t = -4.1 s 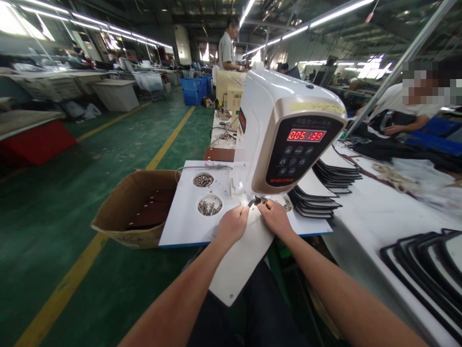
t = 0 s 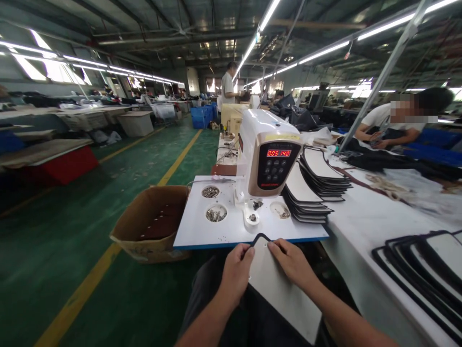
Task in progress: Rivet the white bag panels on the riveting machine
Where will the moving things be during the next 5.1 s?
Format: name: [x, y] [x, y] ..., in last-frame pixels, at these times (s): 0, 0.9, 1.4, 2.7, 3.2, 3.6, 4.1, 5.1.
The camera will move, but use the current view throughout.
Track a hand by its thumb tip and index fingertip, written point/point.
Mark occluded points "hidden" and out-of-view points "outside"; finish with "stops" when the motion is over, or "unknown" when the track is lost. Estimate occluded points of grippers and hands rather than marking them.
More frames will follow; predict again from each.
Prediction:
white panel with black trim: [283, 292] [268, 237] [254, 263] [245, 244] [269, 248] [271, 241] [272, 237] [243, 255]
left hand: [254, 248]/[256, 254] [247, 212]/[243, 223] [248, 230]/[246, 239] [240, 231]/[236, 238] [244, 235]/[243, 235] [250, 217]/[248, 229] [247, 210]/[246, 222] [252, 223]/[250, 233]
right hand: [271, 241]/[273, 252] [259, 210]/[263, 220] [269, 227]/[270, 219] [271, 208]/[271, 215] [271, 233]/[270, 236] [260, 218]/[262, 226] [259, 210]/[263, 220] [259, 215]/[260, 224]

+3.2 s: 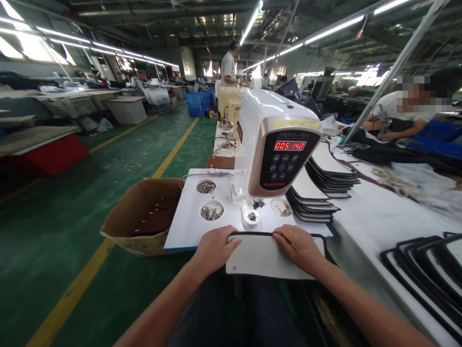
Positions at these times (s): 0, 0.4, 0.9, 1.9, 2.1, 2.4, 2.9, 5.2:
white panel with black trim: [271, 256] [273, 251] [276, 246] [243, 265] [243, 262] [242, 265] [240, 256] outside
white panel with black trim: [306, 187] [306, 187] [306, 187] [306, 187] [306, 187] [306, 187] [306, 187] [371, 206]
left hand: [243, 239]/[241, 238] [250, 218]/[247, 231] [246, 209]/[244, 222] [252, 225]/[249, 236] [246, 216]/[243, 228] [245, 213]/[242, 226] [246, 228]/[242, 237] unknown
right hand: [273, 237]/[271, 239] [260, 219]/[262, 226] [259, 208]/[263, 219] [260, 216]/[260, 225] [260, 208]/[262, 217] [259, 208]/[262, 216] [270, 214]/[273, 227] [447, 207]/[460, 195]

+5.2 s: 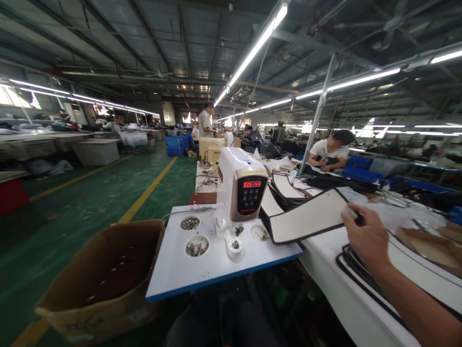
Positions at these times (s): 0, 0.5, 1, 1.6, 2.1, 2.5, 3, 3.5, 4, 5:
white panel with black trim: [309, 218] [284, 346] [259, 274] [253, 258] [249, 277] [233, 274] [230, 269] [228, 273] [246, 272] [252, 252]
right hand: [344, 213]/[349, 205] [264, 278]/[260, 264] [248, 249]/[253, 259] [243, 237]/[249, 247] [251, 243]/[253, 257] [246, 250]/[247, 255] [243, 236]/[248, 245] [245, 234]/[249, 246] [250, 266]/[246, 265] [243, 237]/[247, 247]

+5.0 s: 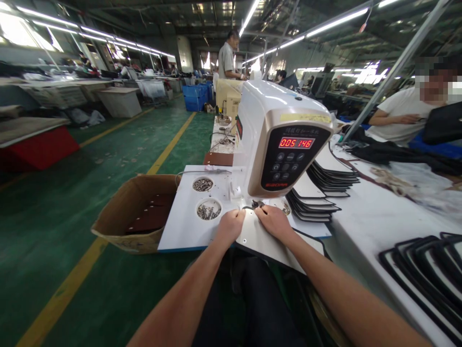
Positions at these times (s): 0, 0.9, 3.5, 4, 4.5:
white panel with black trim: [273, 243] [250, 275] outside stops
white panel with black trim: [307, 187] [307, 187] [309, 176] [306, 180] [371, 282]
left hand: [244, 210]/[239, 224] [254, 229]/[252, 236] unknown
right hand: [257, 209]/[262, 220] [258, 227]/[258, 225] [322, 193]/[330, 194] [319, 193]/[325, 185] [409, 226]/[394, 207]

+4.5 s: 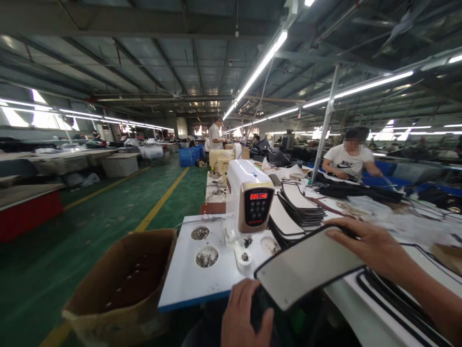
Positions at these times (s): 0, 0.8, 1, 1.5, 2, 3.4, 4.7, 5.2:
white panel with black trim: [309, 266] [279, 326] [278, 303] [268, 275] [269, 277] [243, 300] [265, 287] [269, 278]
right hand: [327, 233]/[323, 224] [270, 279]/[268, 289] [261, 267]/[268, 279] [255, 248]/[263, 259] [254, 249]/[264, 261] [252, 245]/[258, 256] [259, 270]/[258, 271] [254, 248]/[258, 255]

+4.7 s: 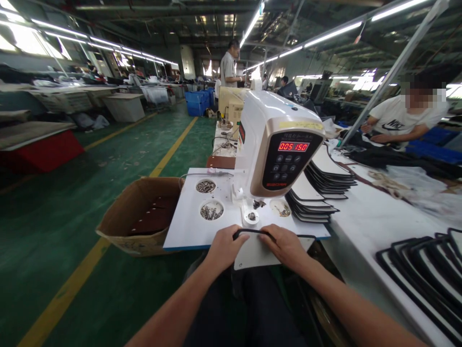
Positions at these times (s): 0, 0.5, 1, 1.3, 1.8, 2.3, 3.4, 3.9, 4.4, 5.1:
white panel with black trim: [269, 251] [274, 243] [270, 254] [253, 264] [238, 267] [243, 251] [307, 241] outside stops
white panel with black trim: [305, 190] [305, 190] [305, 190] [305, 190] [305, 190] [305, 190] [305, 190] [305, 190] [302, 186] [384, 221]
left hand: [246, 233]/[244, 236] [247, 209]/[246, 220] [246, 212]/[242, 223] [246, 227]/[242, 236] [250, 226]/[245, 236] [249, 210]/[247, 222] [230, 227]/[228, 230] unknown
right hand: [265, 234]/[263, 233] [261, 210]/[264, 217] [263, 211]/[268, 225] [268, 231]/[270, 219] [263, 227]/[261, 229] [258, 209]/[262, 218] [405, 232]/[383, 237] outside [290, 195]/[297, 191] [452, 219]/[440, 205]

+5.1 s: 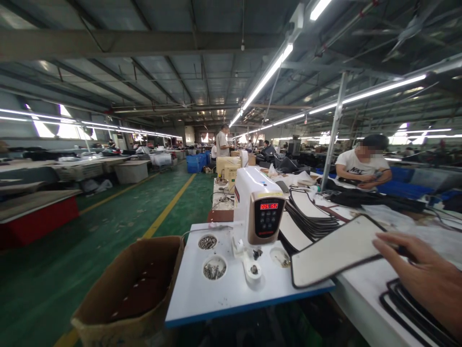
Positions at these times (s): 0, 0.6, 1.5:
white panel with black trim: [338, 252] outside [277, 291]
left hand: [223, 304]/[221, 285] [268, 311]/[271, 320] [251, 261]/[248, 276]
right hand: [380, 246]/[376, 237] [277, 307]/[275, 305] [261, 260]/[267, 272]

